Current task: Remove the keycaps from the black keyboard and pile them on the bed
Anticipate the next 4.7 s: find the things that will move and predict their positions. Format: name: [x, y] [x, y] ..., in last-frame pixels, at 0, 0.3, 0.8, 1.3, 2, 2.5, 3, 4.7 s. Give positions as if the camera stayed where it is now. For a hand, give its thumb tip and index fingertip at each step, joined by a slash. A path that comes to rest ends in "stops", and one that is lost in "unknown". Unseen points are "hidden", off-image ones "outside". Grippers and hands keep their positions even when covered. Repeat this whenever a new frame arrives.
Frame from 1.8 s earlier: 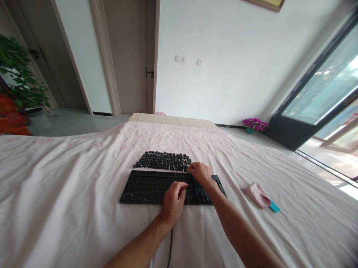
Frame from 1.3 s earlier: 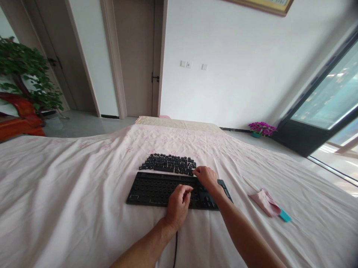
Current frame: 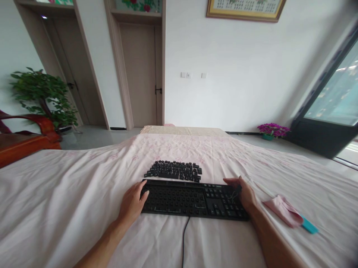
right hand: [239, 177]/[227, 180] [238, 177]/[227, 181] [237, 177]/[226, 181] [237, 176]/[227, 182] [235, 176]/[226, 182] [235, 176]/[226, 182] [235, 177]/[226, 182] [247, 177]/[231, 181]

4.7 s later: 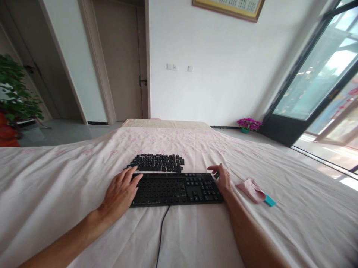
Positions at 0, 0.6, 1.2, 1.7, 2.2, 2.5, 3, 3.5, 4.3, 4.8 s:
wire keycap puller: [217, 174] [194, 165] [194, 167] [188, 166] [187, 168] [187, 168] [186, 169] [185, 171] [184, 170] [188, 166]
left hand: [136, 185]/[144, 176] [181, 166]/[183, 168] [181, 171]/[184, 171] [181, 171]/[184, 171] [181, 173]/[185, 173] [181, 173]/[184, 173] [181, 173]/[183, 174] [182, 174]/[183, 175] [180, 174]/[183, 174] [184, 176]/[185, 173]
right hand: [223, 163]/[210, 168] [197, 155]/[191, 159] [194, 158]/[190, 163] [186, 166]/[183, 166] [186, 169]/[185, 170] [186, 170]/[185, 170] [183, 170]/[183, 171] [183, 172]/[183, 174] [179, 173]/[179, 174] [185, 167]/[185, 170]

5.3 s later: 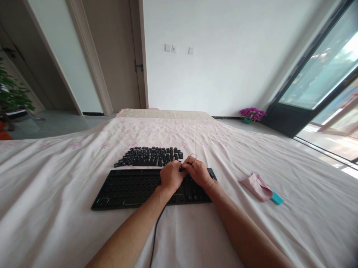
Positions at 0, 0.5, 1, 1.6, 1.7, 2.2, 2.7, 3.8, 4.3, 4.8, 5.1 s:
wire keycap puller: [189, 162] [189, 161] [190, 163] [190, 165] [190, 165] [188, 168] [185, 166] [202, 154] [197, 157] [191, 160] [194, 161]
black keycap: hidden hidden [184, 168] [186, 167] [186, 167] [182, 168] [180, 163] [196, 159] stops
left hand: [187, 170]/[184, 170] [184, 171]/[183, 170] [187, 170]/[185, 170] [186, 171]/[187, 168] [185, 171]/[188, 167] [183, 173]/[185, 165] [182, 168]/[179, 157] [180, 171]/[185, 170] [180, 171]/[185, 170] [180, 171]/[184, 172] [181, 172]/[186, 169]
right hand: [184, 164]/[184, 168] [185, 163]/[184, 166] [187, 163]/[186, 166] [190, 165]/[187, 169] [190, 165]/[187, 170] [188, 168]/[183, 170] [184, 166]/[181, 166] [198, 154]/[197, 156] [196, 153]/[191, 153] [188, 164]/[186, 167] [190, 161]/[188, 167]

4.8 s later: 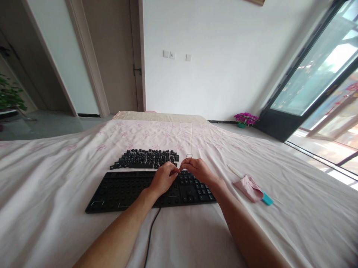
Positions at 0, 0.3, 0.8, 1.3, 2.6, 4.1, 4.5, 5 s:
wire keycap puller: [187, 162] [189, 163] [190, 164] [189, 168] [187, 166] [201, 161] stops
black keycap: hidden hidden [186, 171] [186, 169] [183, 165] [194, 162] stops
left hand: [176, 173]/[180, 173] [177, 174]/[182, 171] [187, 172]/[186, 173] [184, 172]/[186, 170] [183, 169]/[181, 157] [182, 170]/[185, 165] stops
right hand: [184, 165]/[182, 169] [186, 163]/[184, 168] [189, 161]/[186, 169] [191, 162]/[186, 168] [186, 165]/[183, 166] [196, 161]/[196, 161] [195, 163]/[195, 160] [192, 161]/[191, 160]

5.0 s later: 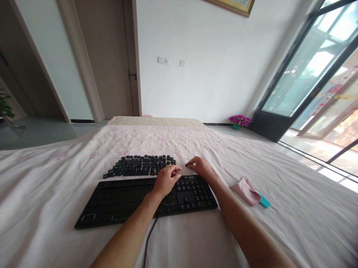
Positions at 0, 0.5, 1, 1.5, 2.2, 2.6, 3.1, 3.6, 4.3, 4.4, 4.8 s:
wire keycap puller: [196, 164] [196, 163] [201, 160] [195, 166] [186, 172] [187, 169] [185, 169] [189, 169] [190, 174] stops
left hand: [178, 176]/[182, 170] [179, 175]/[182, 171] [179, 175]/[182, 171] [179, 175]/[182, 170] [181, 175]/[182, 171] [178, 175]/[181, 171] [178, 175]/[181, 172] [178, 175]/[182, 171] [189, 179]/[186, 178] [190, 178]/[187, 179] [188, 179]/[190, 172]
right hand: [189, 166]/[188, 164] [188, 166]/[188, 163] [199, 154]/[193, 158] [186, 168]/[185, 168] [179, 176]/[179, 176] [184, 170]/[183, 171] [181, 169]/[183, 176] [190, 168]/[187, 174] [190, 170]/[187, 177] [191, 170]/[188, 176] [194, 169]/[189, 173]

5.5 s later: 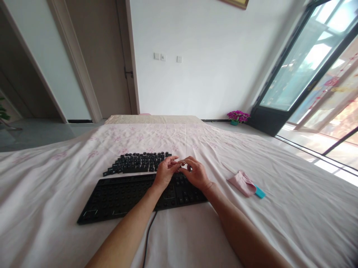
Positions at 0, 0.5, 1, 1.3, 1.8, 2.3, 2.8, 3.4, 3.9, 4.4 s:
wire keycap puller: [186, 166] [185, 165] [185, 164] [186, 164] [186, 165] [186, 165] [187, 164] [202, 160] [200, 160] [200, 157]
black keycap: [182, 165] [180, 165] [181, 164] [182, 164] [180, 164] [180, 164] [182, 164] [195, 159] [192, 161] [192, 161]
left hand: [181, 163]/[179, 158] [180, 164]/[179, 161] [181, 165]/[180, 161] [181, 165]/[179, 160] [180, 163]/[180, 162] [182, 164]/[179, 162] [182, 165]/[180, 163] [182, 167]/[180, 160] [182, 168]/[183, 162] [174, 158]/[179, 162]
right hand: [180, 168]/[179, 164] [184, 164]/[178, 164] [184, 162]/[179, 164] [184, 163]/[181, 163] [183, 164]/[181, 162] [183, 165]/[182, 164] [183, 164]/[183, 165] [197, 159]/[198, 160] [195, 161]/[195, 162] [197, 152]/[193, 156]

